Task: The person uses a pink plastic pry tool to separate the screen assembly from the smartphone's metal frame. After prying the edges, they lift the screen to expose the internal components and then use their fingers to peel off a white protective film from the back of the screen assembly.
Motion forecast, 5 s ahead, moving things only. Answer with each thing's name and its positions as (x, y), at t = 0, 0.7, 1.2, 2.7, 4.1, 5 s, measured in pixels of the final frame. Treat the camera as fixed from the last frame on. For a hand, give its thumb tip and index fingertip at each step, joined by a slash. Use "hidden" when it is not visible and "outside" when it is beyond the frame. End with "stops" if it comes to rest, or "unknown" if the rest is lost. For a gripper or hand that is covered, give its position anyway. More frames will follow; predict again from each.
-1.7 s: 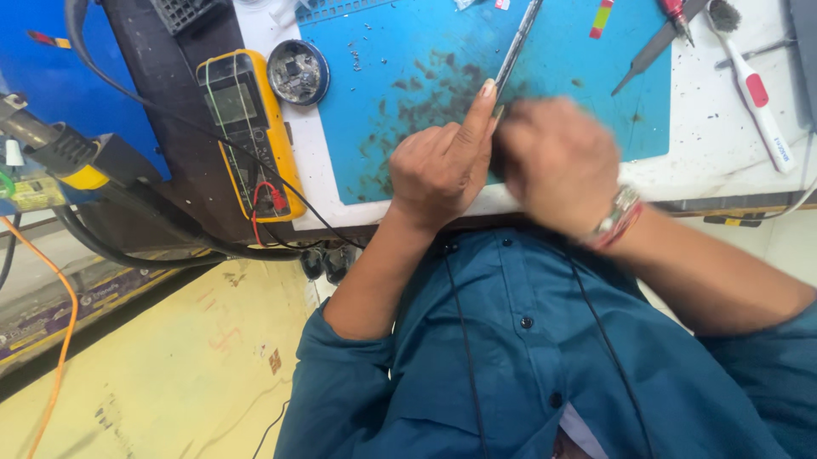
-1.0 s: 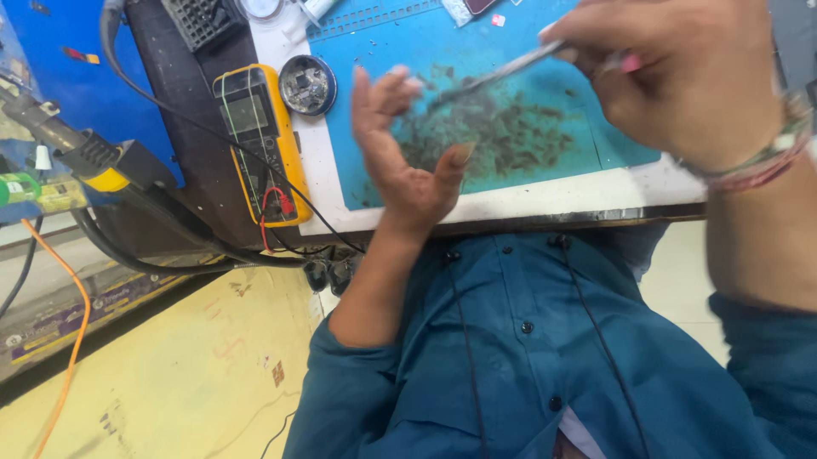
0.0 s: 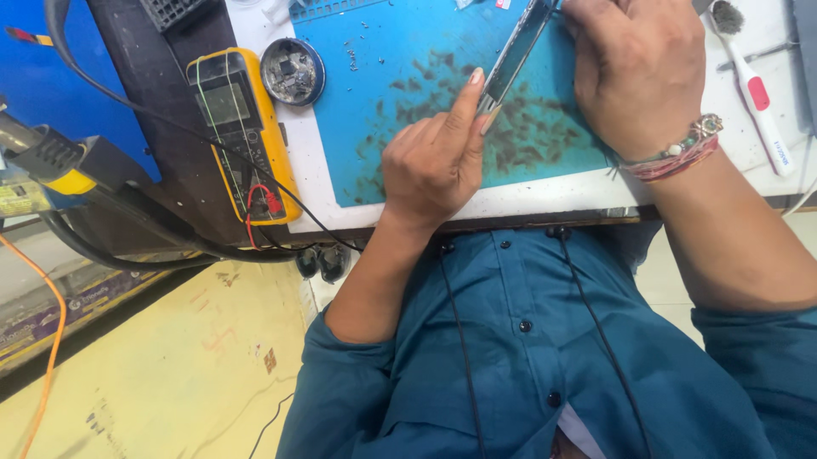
smartphone frame with black and silver inner plate: (513, 57) (511, 53) (515, 47) (513, 56) (515, 86) (516, 87)
left hand: (487, 115)/(478, 68) (488, 114)/(480, 67) (490, 106)/(480, 61) (472, 102)/(467, 63) (466, 144)/(431, 88) (468, 144)/(432, 91)
right hand: (603, 38)/(577, 22) (574, 59)/(548, 40) (508, 159)/(490, 135) (532, 131)/(521, 123) (463, 88)/(442, 77) (466, 77)/(451, 75)

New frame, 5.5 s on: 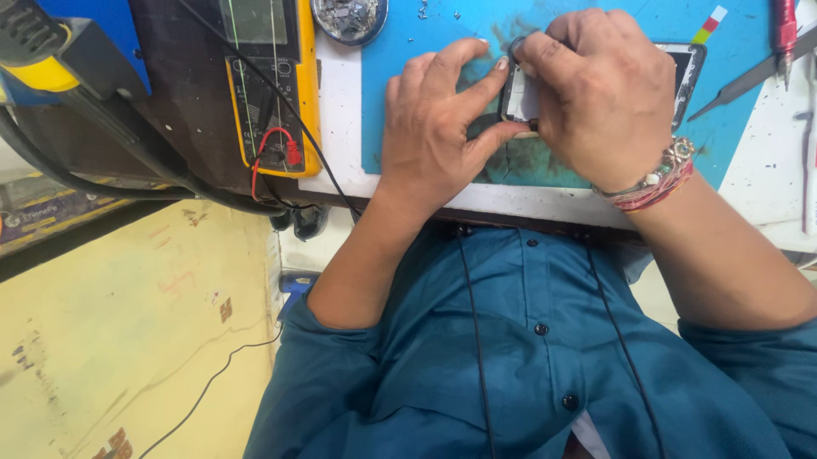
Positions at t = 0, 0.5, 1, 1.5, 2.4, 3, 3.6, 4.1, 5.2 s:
left hand: (525, 133)/(502, 64) (524, 134)/(505, 65) (525, 133)/(504, 64) (523, 132)/(506, 65) (521, 128)/(504, 64) (522, 128)/(504, 64) (521, 131)/(507, 65) (519, 129)/(508, 65) (521, 126)/(518, 54)
right hand: (550, 74)/(530, 58) (542, 125)/(523, 112) (553, 55)/(541, 45) (550, 62)/(537, 52) (547, 54)/(537, 47) (539, 66)/(532, 60) (535, 86)/(528, 78) (532, 114)/(516, 106) (552, 124)/(514, 106)

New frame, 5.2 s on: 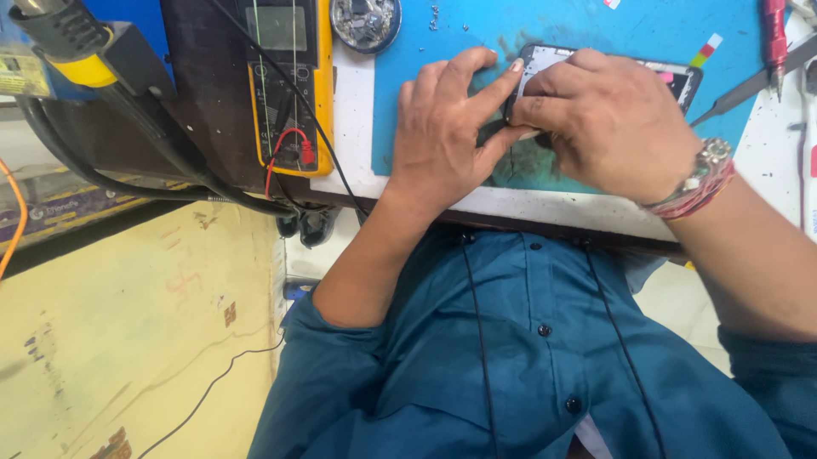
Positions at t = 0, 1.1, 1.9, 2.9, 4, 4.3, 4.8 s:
smartphone frame with black and silver inner plate: (604, 92) (572, 116) (553, 116) (555, 116) (542, 118) (539, 119) (544, 108)
pink pry tool with blade: (665, 78) (650, 133) (657, 121) hidden hidden hidden hidden
left hand: (524, 133)/(521, 65) (508, 125)/(507, 65) (560, 210)/(554, 178) (558, 208)/(541, 159) (556, 201)/(538, 156) (553, 200)/(536, 160) (550, 197)/(535, 166)
right hand: (554, 131)/(517, 113) (608, 150)/(635, 115) (643, 149)/(639, 87) (552, 122)/(541, 106) (536, 116)/(527, 113) (531, 107)/(530, 109) (526, 102)/(534, 107)

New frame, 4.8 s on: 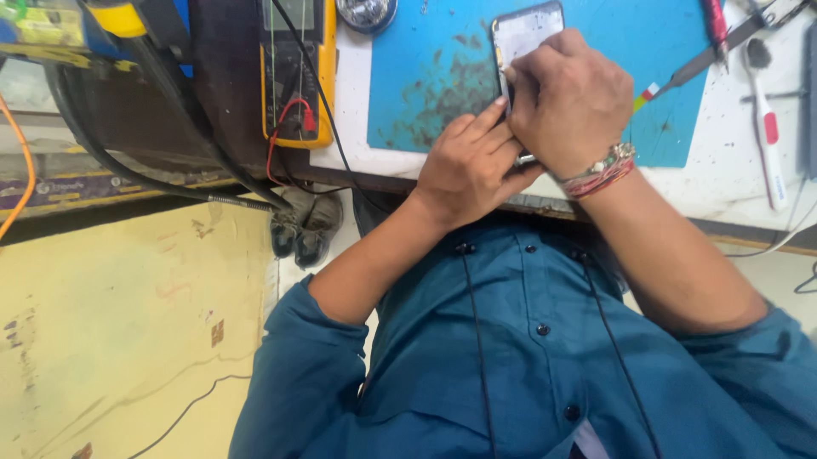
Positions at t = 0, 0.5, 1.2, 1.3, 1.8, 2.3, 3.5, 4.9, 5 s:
smartphone frame with black and silver inner plate: (534, 83) (554, 66) (576, 78) (574, 79) (563, 85) stops
left hand: (539, 168)/(525, 138) (557, 151)/(543, 107) (560, 165)/(547, 80) (548, 164)/(545, 87) (558, 170)/(540, 95) stops
right hand: (517, 78)/(524, 83) (563, 43)/(567, 43) (614, 32)/(608, 6) (611, 45)/(600, 21) (582, 65)/(589, 47) (562, 59)/(563, 50) (576, 51)/(565, 38) (565, 23)/(564, 22) (566, 22)/(566, 21)

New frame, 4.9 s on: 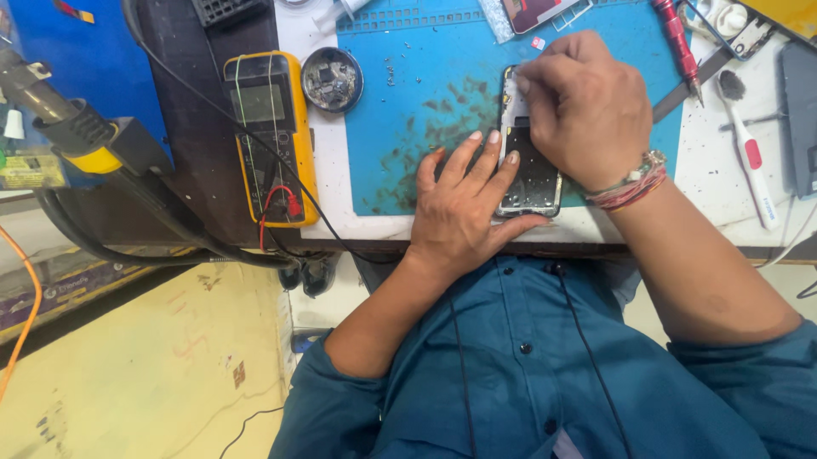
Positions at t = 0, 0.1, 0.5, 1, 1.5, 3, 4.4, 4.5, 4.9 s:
right hand: (527, 85)/(526, 84) (529, 85)/(528, 83) (532, 81)/(529, 74) (523, 79)/(522, 74) (526, 76)/(525, 71) (521, 84)/(521, 84) (549, 95)/(538, 93) stops

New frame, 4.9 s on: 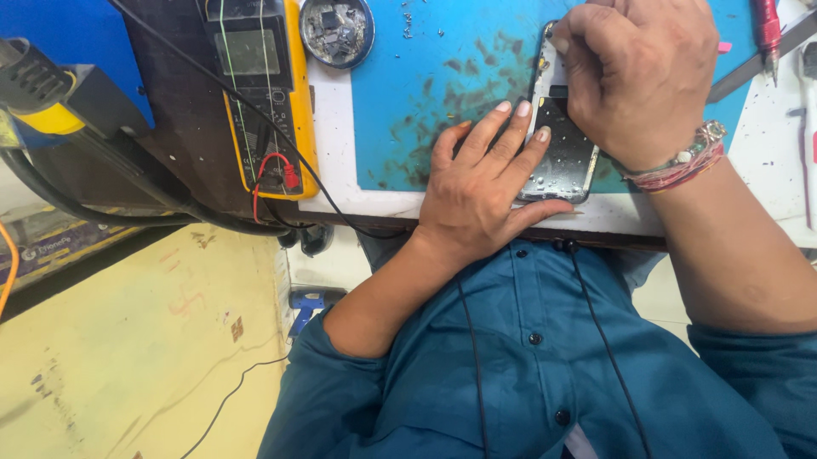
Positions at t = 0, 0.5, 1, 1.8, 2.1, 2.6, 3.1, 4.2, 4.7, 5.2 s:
right hand: (592, 60)/(583, 60) (585, 68)/(576, 65) (582, 74)/(571, 74) (577, 100)/(573, 97) (604, 103)/(598, 76) (570, 110)/(571, 96) (573, 106)/(578, 103) (577, 100)/(570, 101) (573, 95)/(562, 95) (578, 101)/(559, 96)

